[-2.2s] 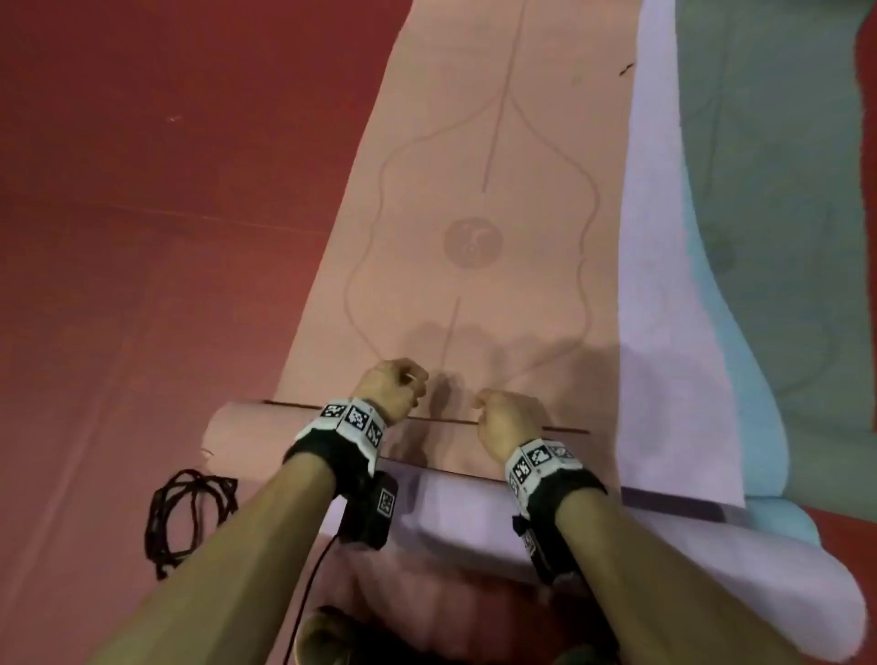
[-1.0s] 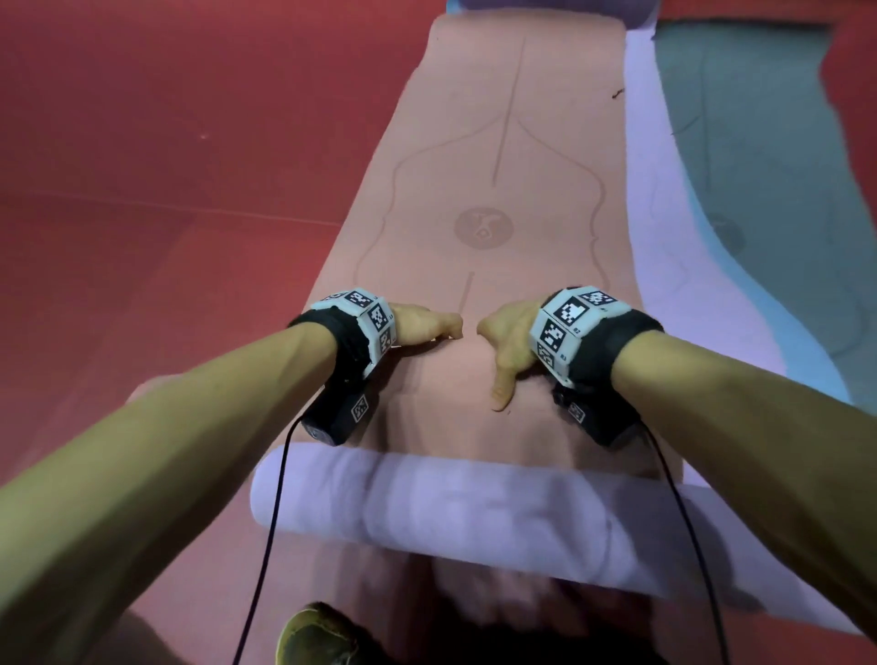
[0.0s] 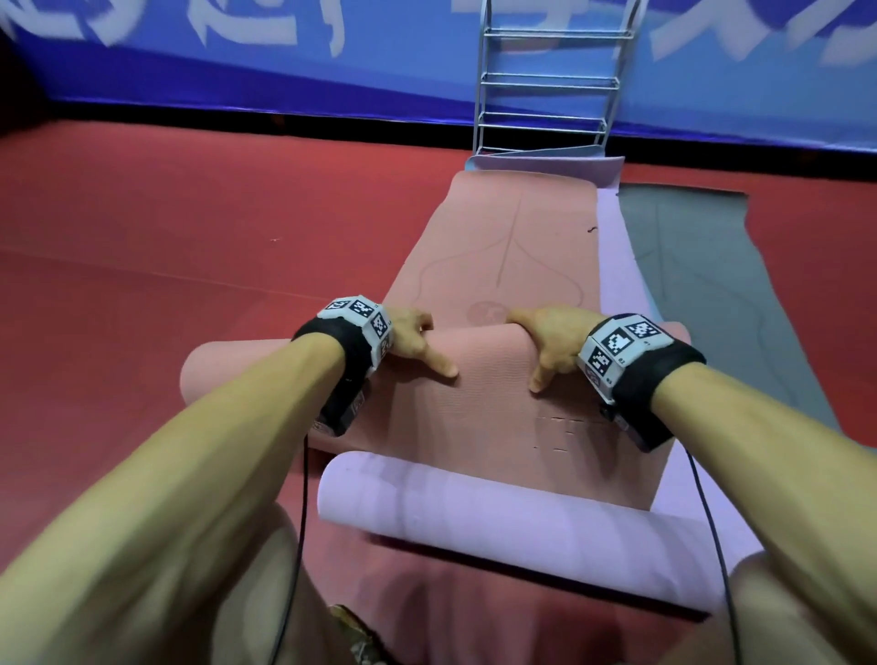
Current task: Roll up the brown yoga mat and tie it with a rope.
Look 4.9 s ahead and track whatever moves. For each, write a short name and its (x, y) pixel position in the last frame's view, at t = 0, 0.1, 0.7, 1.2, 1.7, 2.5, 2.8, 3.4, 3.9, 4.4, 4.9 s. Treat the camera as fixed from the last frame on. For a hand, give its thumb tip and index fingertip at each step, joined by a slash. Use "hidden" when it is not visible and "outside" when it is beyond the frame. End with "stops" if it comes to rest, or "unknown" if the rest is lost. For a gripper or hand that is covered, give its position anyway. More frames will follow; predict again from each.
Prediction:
brown yoga mat: (482, 350) (481, 348) (492, 367) (489, 384) (483, 375) (483, 385) (481, 382) (465, 393) (472, 390) (469, 394) (468, 403)
left hand: (453, 377)/(433, 341) (455, 377)/(434, 340) (491, 390)/(463, 370) (447, 418)/(444, 365) (433, 400)/(414, 350) (427, 406)/(421, 377) (424, 413)/(428, 369) (421, 431)/(410, 416) (429, 452)/(419, 418) (424, 522)/(416, 487) (419, 572)/(409, 544)
right hand: (533, 394)/(510, 334) (537, 393)/(520, 330) (547, 403)/(508, 354) (547, 430)/(533, 385) (545, 404)/(520, 352) (515, 435)/(516, 376) (515, 435)/(520, 414) (492, 469)/(498, 432) (500, 469)/(505, 438) (496, 523)/(501, 475) (474, 584)/(490, 549)

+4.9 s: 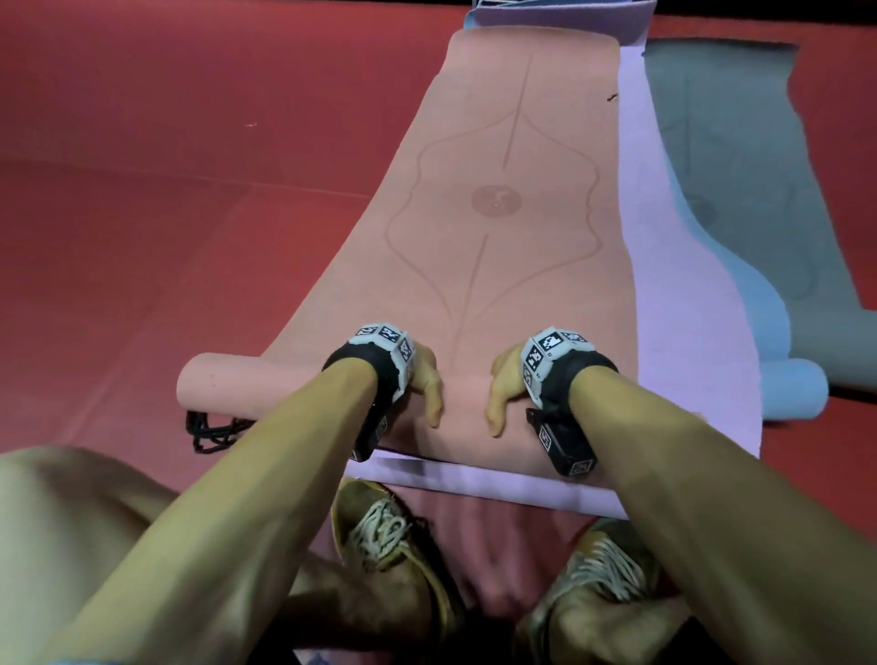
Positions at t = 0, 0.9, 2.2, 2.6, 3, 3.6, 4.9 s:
brown yoga mat: (482, 274) (480, 289) (480, 290) (496, 294) (503, 300) (505, 309) (505, 301)
left hand: (440, 432)/(427, 413) (433, 476)/(428, 457) (383, 461)/(397, 438) (415, 466)/(419, 452) (441, 487)/(451, 441) (442, 461)/(447, 441) (447, 462)/(450, 429)
right hand: (494, 441)/(507, 414) (478, 473)/(489, 441) (516, 481)/(507, 431) (550, 465)/(544, 438) (566, 495)/(562, 479) (555, 476)/(546, 455) (554, 474)/(551, 464)

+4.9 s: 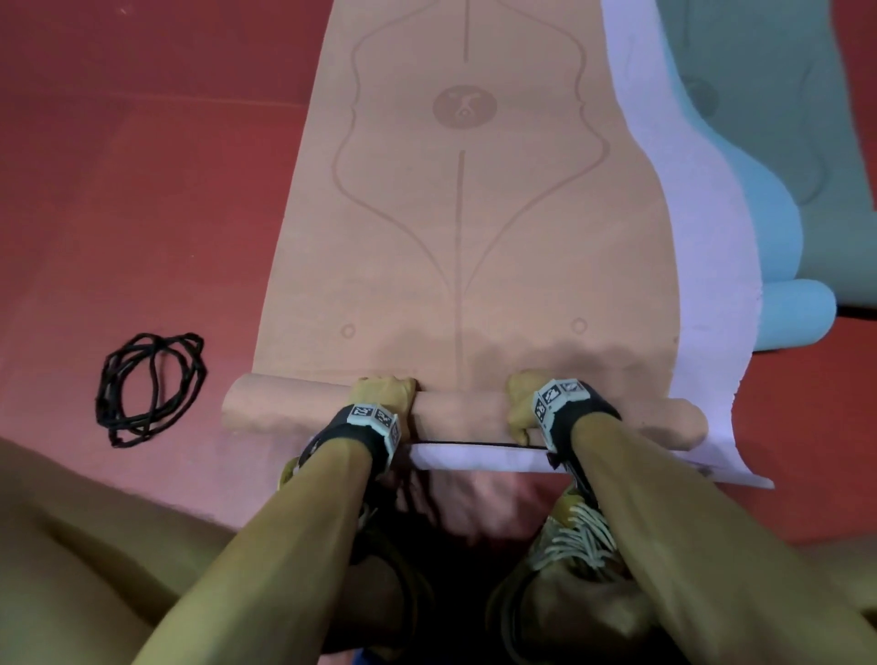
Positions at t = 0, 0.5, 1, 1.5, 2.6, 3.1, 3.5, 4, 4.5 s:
brown yoga mat: (463, 236) (463, 240) (462, 238) (462, 238) (466, 220) (466, 217) stops
left hand: (407, 430)/(409, 391) (399, 430)/(408, 403) (409, 423)/(416, 378) (409, 429)/(414, 382) (417, 416)/(415, 363) (412, 403)/(419, 368) (418, 408)/(417, 354) (421, 397)/(431, 351) (416, 407)/(419, 357)
right hand: (526, 436)/(524, 422) (518, 424)/(516, 404) (523, 434)/(518, 409) (517, 420)/(513, 392) (528, 420)/(515, 397) (524, 416)/(510, 377) (528, 400)/(517, 383) (528, 414)/(514, 377) (535, 407)/(525, 397)

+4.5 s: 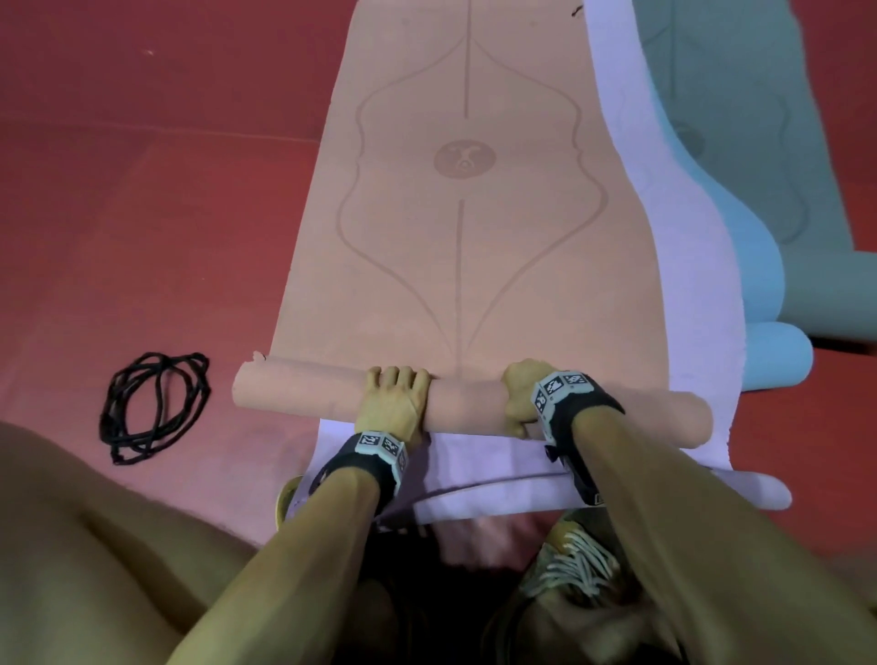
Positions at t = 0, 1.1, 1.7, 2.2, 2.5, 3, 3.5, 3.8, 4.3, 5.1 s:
left hand: (415, 430)/(419, 380) (402, 443)/(405, 389) (404, 440)/(412, 378) (417, 438)/(426, 382) (417, 438)/(427, 379) (427, 422)/(429, 371) (426, 417)/(426, 365) (433, 427)/(429, 374) (434, 424)/(434, 392) (449, 446)/(451, 386)
right hand: (531, 432)/(521, 422) (532, 452)/(511, 410) (532, 431)/(519, 405) (530, 451)/(516, 407) (526, 435)/(517, 403) (528, 437)/(513, 395) (528, 416)/(517, 390) (529, 436)/(520, 413) (527, 439)/(517, 399) (522, 455)/(521, 400)

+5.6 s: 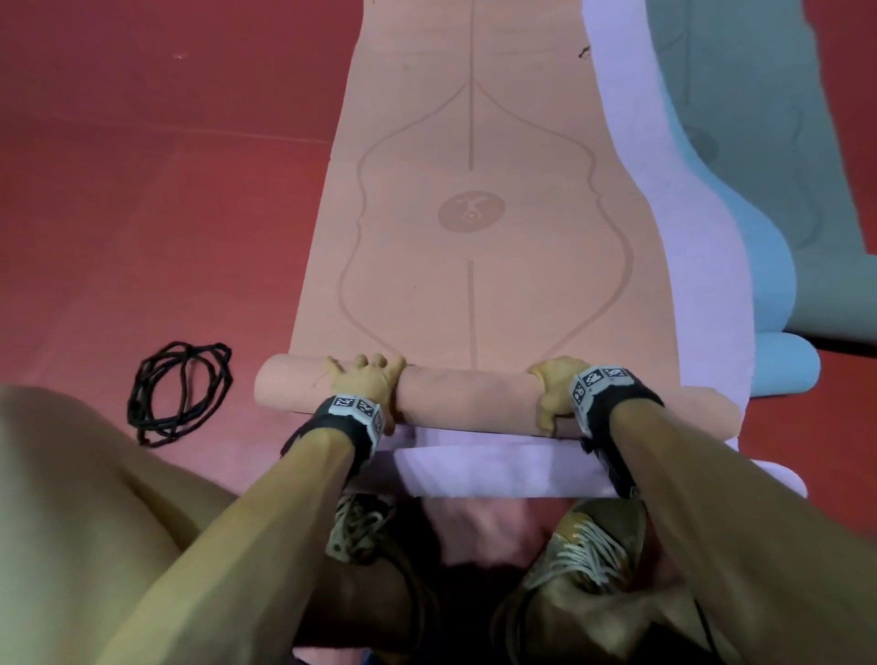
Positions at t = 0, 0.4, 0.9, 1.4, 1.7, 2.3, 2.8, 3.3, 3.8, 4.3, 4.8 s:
left hand: (391, 434)/(396, 371) (391, 415)/(399, 375) (405, 428)/(400, 360) (403, 412)/(407, 366) (410, 426)/(405, 368) (420, 403)/(421, 364) (434, 417)/(427, 358) (426, 400)/(430, 368) (436, 414)/(434, 354) (429, 405)/(432, 366) (436, 430)/(436, 367)
right hand: (550, 432)/(531, 390) (541, 436)/(534, 376) (560, 426)/(543, 394) (550, 426)/(541, 375) (559, 424)/(546, 393) (550, 424)/(532, 363) (557, 413)/(541, 382) (547, 415)/(536, 355) (556, 416)/(550, 388) (547, 419)/(537, 368) (549, 432)/(531, 393)

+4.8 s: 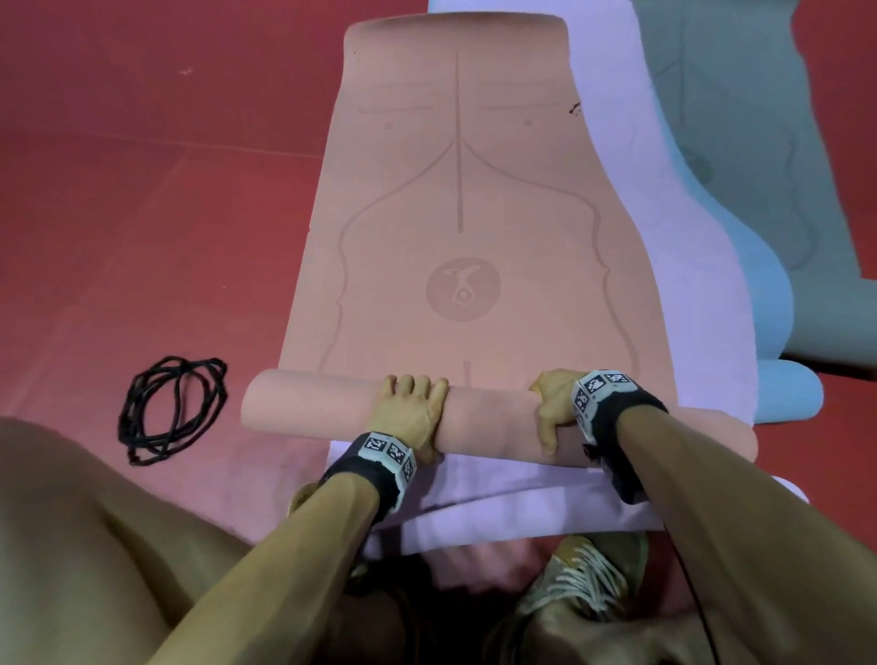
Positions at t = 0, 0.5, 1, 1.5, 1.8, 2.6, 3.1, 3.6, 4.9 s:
brown yoga mat: (466, 267) (468, 263) (466, 278) (465, 272) (465, 277) (465, 276) (467, 273) (463, 280) (453, 290)
left hand: (435, 450)/(436, 385) (431, 442)/(440, 398) (437, 453)/(440, 390) (439, 457)/(440, 389) (433, 450)/(438, 381) (428, 444)/(438, 374) (427, 432)/(437, 384) (437, 444)/(440, 377) (422, 434)/(440, 404)
right hand: (550, 454)/(531, 413) (536, 452)/(532, 397) (544, 461)/(524, 405) (537, 466)/(531, 411) (538, 462)/(519, 398) (539, 452)/(523, 405) (536, 446)/(530, 393) (540, 450)/(525, 408) (525, 470)/(520, 388)

